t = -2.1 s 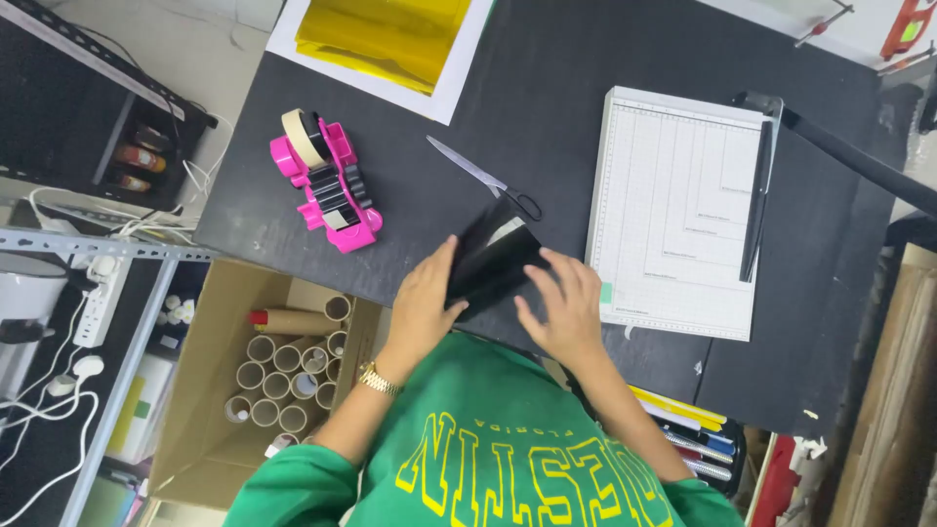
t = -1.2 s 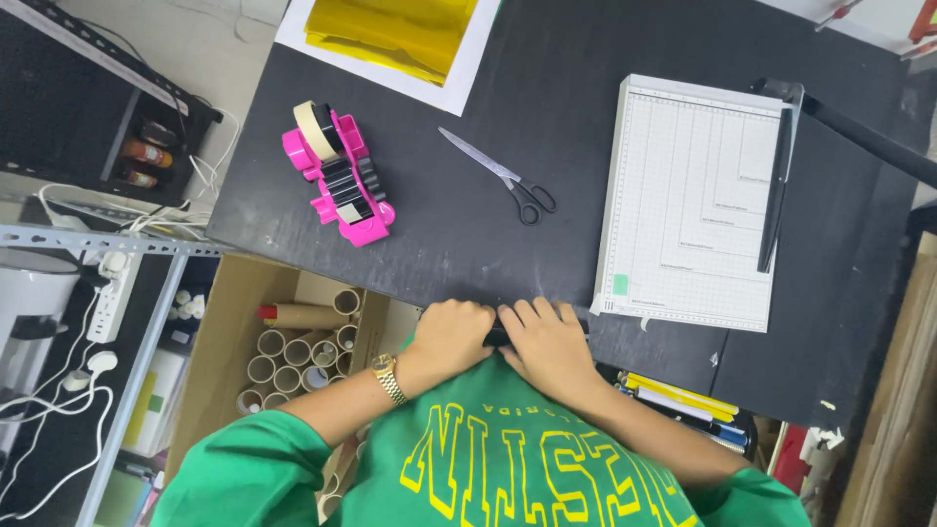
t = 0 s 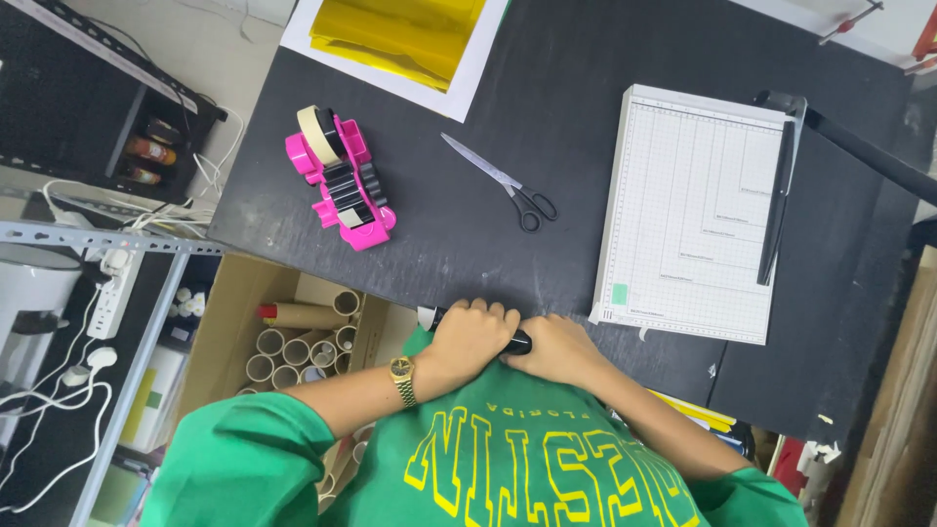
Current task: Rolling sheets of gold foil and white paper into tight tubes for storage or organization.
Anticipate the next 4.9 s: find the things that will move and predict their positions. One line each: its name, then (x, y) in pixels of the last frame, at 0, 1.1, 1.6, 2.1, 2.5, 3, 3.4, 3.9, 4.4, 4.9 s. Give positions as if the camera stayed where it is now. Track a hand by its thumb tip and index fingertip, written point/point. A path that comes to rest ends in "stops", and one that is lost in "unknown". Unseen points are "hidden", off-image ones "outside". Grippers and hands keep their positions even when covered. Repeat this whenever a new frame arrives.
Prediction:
glossy black sheet: (501, 335) (503, 336) (504, 340) (508, 335) (509, 310) (520, 284) (558, 279) (533, 272) (529, 245) (444, 200)
left hand: (493, 331)/(498, 324) (490, 342)/(493, 343) (490, 335)/(496, 334) (491, 340)/(495, 330) (513, 335)/(504, 314) (504, 281)/(498, 283) (425, 138)/(426, 148) (579, 227)/(557, 245) (578, 235)/(568, 245) (404, 123)/(413, 169)
right hand: (502, 359)/(524, 352) (515, 359)/(518, 331) (506, 358)/(520, 349) (513, 355)/(523, 333) (519, 326)/(529, 295) (541, 297)/(550, 303) (544, 324)/(574, 319) (504, 327)/(536, 334) (514, 293)/(528, 313) (570, 294)/(566, 259)

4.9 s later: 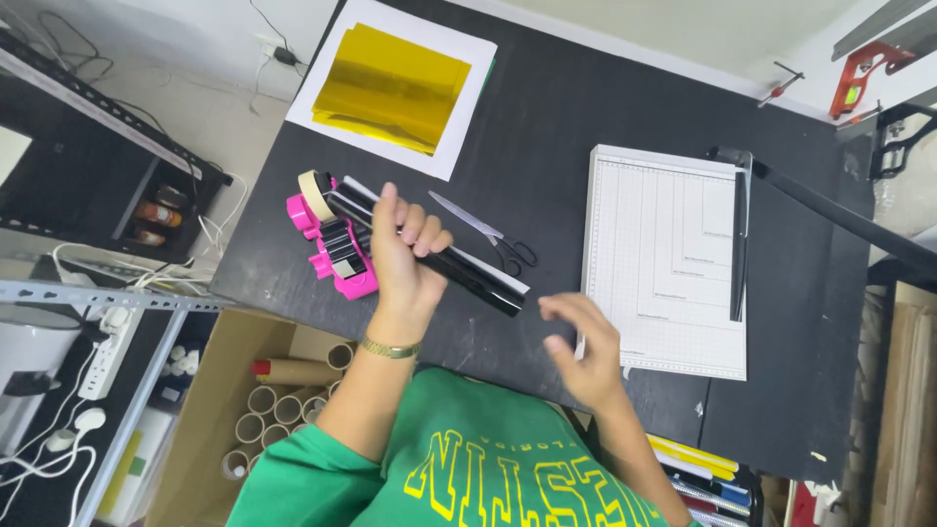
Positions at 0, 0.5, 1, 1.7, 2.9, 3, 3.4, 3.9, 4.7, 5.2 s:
glossy black sheet: (427, 250) (412, 262) (426, 273) (426, 271) (483, 315) (479, 376) (524, 426) (529, 370) (510, 367) (574, 403)
small piece of masking tape: (625, 373) (625, 373) (625, 373) (625, 373) (625, 373) (625, 373) (625, 373) (613, 375) (511, 378) (564, 405)
left hand: (391, 186)/(399, 224) (351, 195)/(372, 233) (372, 204)/(392, 240) (378, 209)/(404, 253) (372, 251)/(491, 235) (488, 324)/(512, 379) (531, 420)/(528, 437) (526, 384)/(534, 380) (506, 386)/(515, 366) (570, 398)/(592, 401)
right hand: (544, 333)/(540, 301) (525, 323)/(507, 329) (512, 328)/(512, 325) (495, 316)/(493, 307) (527, 351)/(532, 319) (525, 391)/(523, 368) (612, 398)/(609, 383) (616, 372)/(605, 378) (517, 371)/(506, 396) (577, 411)/(566, 435)

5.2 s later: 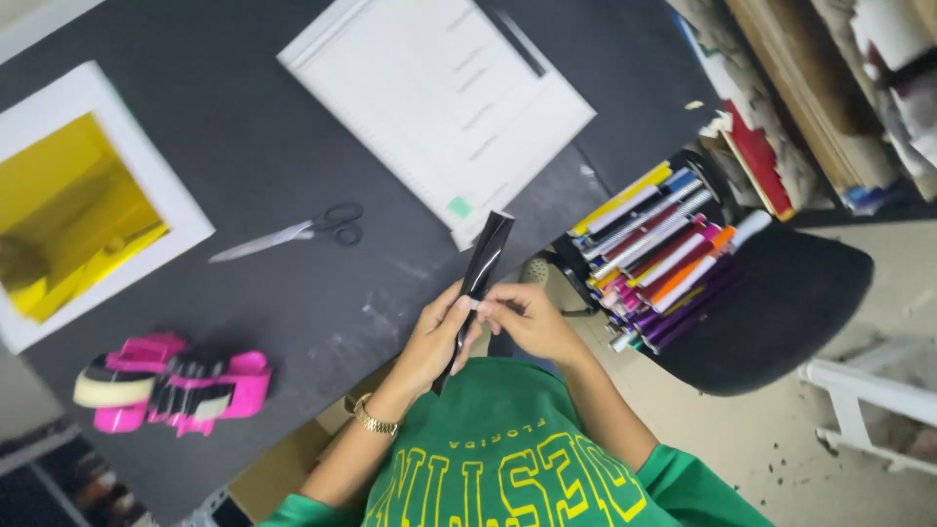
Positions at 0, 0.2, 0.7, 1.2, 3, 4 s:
glossy black sheet: (471, 297) (523, 281) (650, 258) (691, 300) hidden hidden
gold foil sheet with white backing: (61, 220) (61, 220) hidden hidden outside (327, 287)
small piece of masking tape: (471, 303) (521, 291) (647, 259) hidden hidden hidden
left hand: (464, 298)/(486, 277) (514, 281)/(537, 277) (640, 254)/(642, 288) (566, 271)/(564, 288) (14, 210)/outside (329, 321)/(356, 315)
right hand: (478, 302)/(489, 327) (527, 293)/(540, 309) (665, 258)/(646, 233) (686, 283)/(697, 300) (476, 249)/(472, 243) (408, 290)/(383, 290)

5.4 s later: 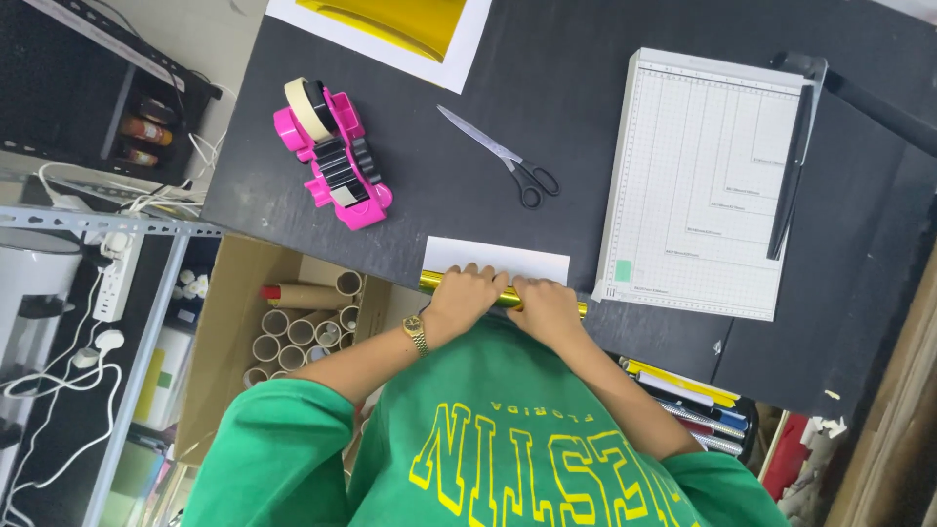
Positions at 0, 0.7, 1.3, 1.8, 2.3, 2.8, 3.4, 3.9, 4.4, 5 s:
gold foil sheet with white backing: (502, 285) (505, 315) (508, 322) (516, 309) (519, 301) (527, 287) (556, 238) (488, 206) (548, 277) (549, 292)
left hand: (489, 285)/(496, 282) (481, 329)/(483, 316) (484, 324)/(489, 320) (497, 308)/(495, 313) (505, 292)/(503, 290) (514, 295)/(510, 278) (536, 214)/(515, 139) (475, 158)/(477, 164) (594, 231)/(588, 242) (606, 225)/(595, 238)
right hand: (512, 312)/(520, 297) (512, 337)/(523, 330) (518, 340)/(522, 328) (525, 328)/(529, 306) (525, 316)/(526, 288) (542, 301)/(539, 275) (528, 282)/(545, 280) (649, 219)/(592, 188) (842, 143)/(662, 54) (652, 134)/(604, 151)

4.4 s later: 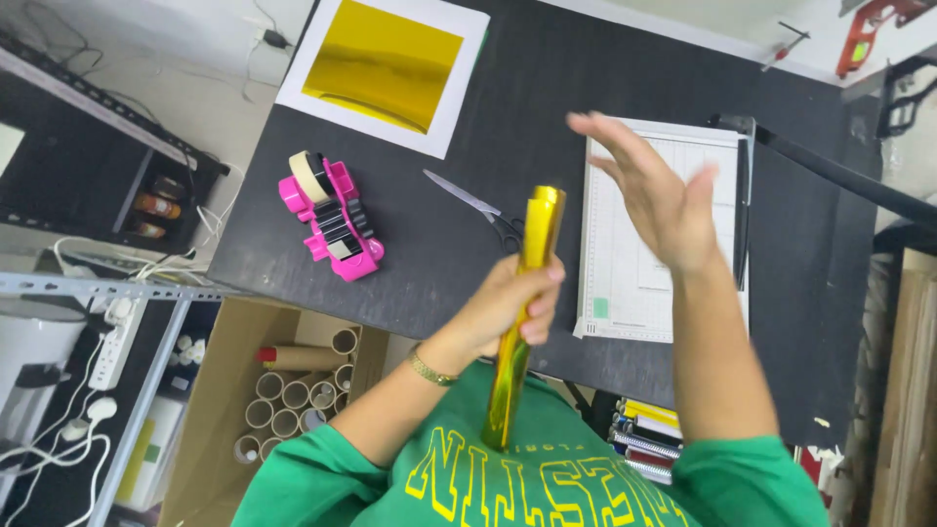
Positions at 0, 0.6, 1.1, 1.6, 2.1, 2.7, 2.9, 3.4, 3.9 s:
gold foil sheet with white backing: (523, 310) (524, 324) (508, 315) (558, 189) (552, 224) (559, 253) (574, 248) (549, 250) (516, 287)
left hand: (559, 267)/(555, 277) (568, 261)/(561, 273) (571, 269)/(561, 279) (475, 249)/(435, 190) (456, 227)/(419, 197) (457, 226)/(445, 213) (475, 245)/(473, 212) (439, 233)/(419, 204) (513, 299)/(497, 284)
right hand: (730, 179)/(592, 121) (593, 182)/(560, 199) (568, 243)/(543, 220) (651, 208)/(673, 177) (652, 248)/(670, 229) (674, 253)/(696, 245) (692, 249)/(714, 242) (642, 274)/(689, 251) (597, 273)/(625, 236)

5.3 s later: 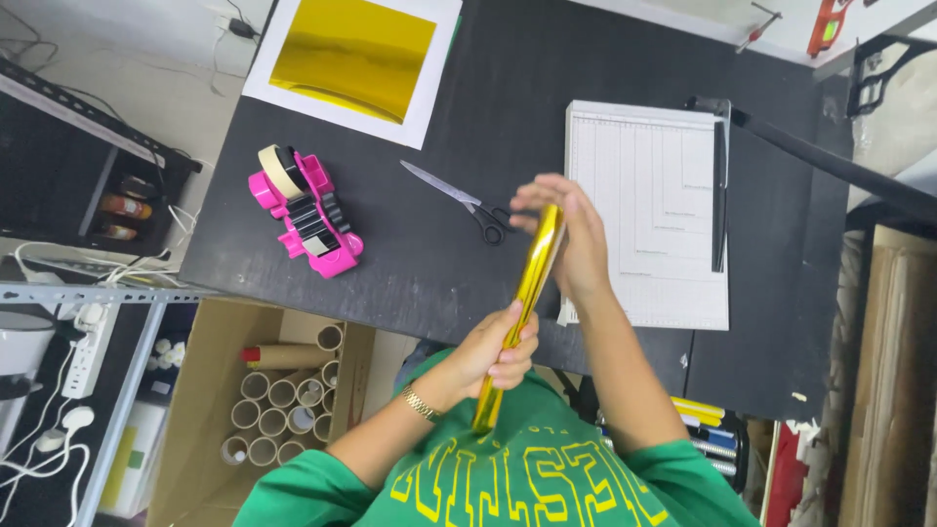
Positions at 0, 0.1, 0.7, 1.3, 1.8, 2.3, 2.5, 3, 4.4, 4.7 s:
gold foil sheet with white backing: (518, 316) (515, 311) (472, 305) (429, 266) (390, 255) (376, 248) (393, 251) (420, 309) (464, 296) (492, 321)
small piece of masking tape: (564, 316) (564, 316) (564, 316) (559, 319) (463, 270) (432, 271) (455, 272) (435, 339) (456, 305) (481, 332)
left hand: (520, 296)/(526, 333) (516, 290)/(525, 325) (476, 299)/(482, 325) (445, 262)/(447, 292) (410, 248)/(429, 270) (408, 246)/(420, 260) (307, 237)/(414, 209) (415, 327)/(412, 333) (446, 325)/(465, 312) (471, 315)/(484, 356)
right hand: (570, 194)/(539, 180) (555, 181)/(513, 194) (640, 231)/(627, 230) (560, 318)/(554, 322) (429, 307)/(464, 267) (417, 297)/(432, 264) (437, 294)/(445, 265) (459, 319)/(442, 319) (462, 304)/(469, 327) (482, 330)/(490, 343)

